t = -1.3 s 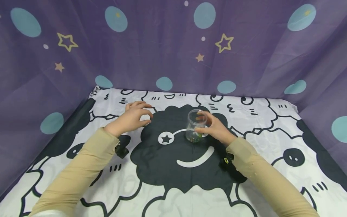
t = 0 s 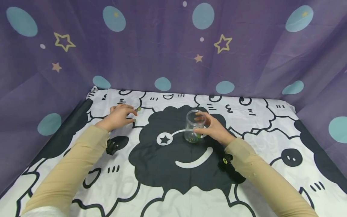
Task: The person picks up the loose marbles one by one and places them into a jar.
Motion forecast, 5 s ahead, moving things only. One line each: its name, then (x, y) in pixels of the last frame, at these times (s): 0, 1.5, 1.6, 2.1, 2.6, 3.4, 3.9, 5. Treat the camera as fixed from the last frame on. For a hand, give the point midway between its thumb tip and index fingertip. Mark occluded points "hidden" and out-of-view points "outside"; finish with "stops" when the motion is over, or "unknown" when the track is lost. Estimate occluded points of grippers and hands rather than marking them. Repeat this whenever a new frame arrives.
green glass marble: (134, 121) (135, 120) (135, 120) (135, 120) (135, 120) (135, 121) (135, 120) (142, 120)
left hand: (132, 118) (131, 121) (131, 121) (131, 121) (132, 121) (132, 121) (131, 120) (138, 121)

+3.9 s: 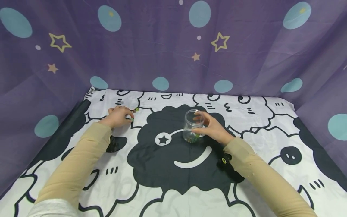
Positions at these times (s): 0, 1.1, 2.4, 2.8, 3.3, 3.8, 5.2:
green glass marble: (132, 121) (140, 120) (154, 123) (158, 122) (162, 119) (169, 117) (187, 114)
left hand: (128, 121) (136, 122) (151, 124) (154, 124) (159, 122) (166, 119) (184, 115)

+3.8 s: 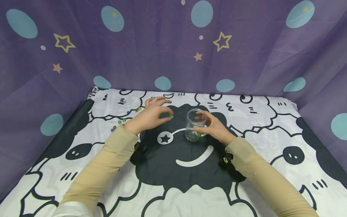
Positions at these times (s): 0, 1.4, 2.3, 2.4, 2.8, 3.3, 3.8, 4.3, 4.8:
green glass marble: (171, 116) (189, 113) hidden hidden hidden hidden hidden hidden hidden
left hand: (168, 118) (186, 114) (182, 116) (181, 117) (175, 122) (169, 125) (159, 129) (149, 132) (131, 134)

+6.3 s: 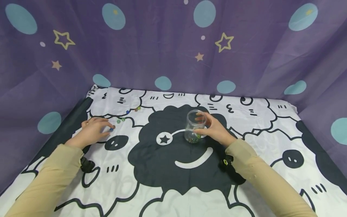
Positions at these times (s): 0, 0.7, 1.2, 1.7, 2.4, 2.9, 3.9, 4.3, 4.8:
light blue glass marble: (111, 130) (111, 130) (110, 130) (110, 130) (109, 130) (110, 130) (114, 128) (118, 127) (124, 126)
left hand: (108, 132) (108, 131) (106, 131) (106, 131) (105, 132) (107, 132) (111, 129) (114, 128) (120, 127)

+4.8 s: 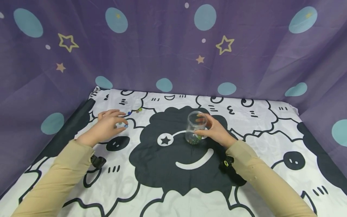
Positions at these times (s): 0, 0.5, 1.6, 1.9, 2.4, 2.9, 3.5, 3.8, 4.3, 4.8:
light blue glass marble: (126, 126) (132, 125) (157, 120) (167, 117) (179, 115) (187, 115) (190, 115) hidden hidden hidden
left hand: (122, 128) (128, 127) (154, 123) (164, 120) (176, 117) (184, 117) (186, 117) (186, 118) (182, 121) (176, 127)

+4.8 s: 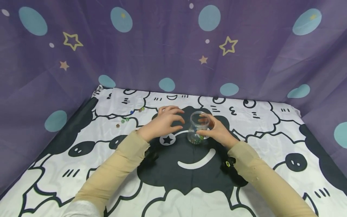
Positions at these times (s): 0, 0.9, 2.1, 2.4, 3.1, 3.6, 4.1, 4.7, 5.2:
left hand: (179, 127) (163, 131) (136, 135) (127, 133) (115, 126) stops

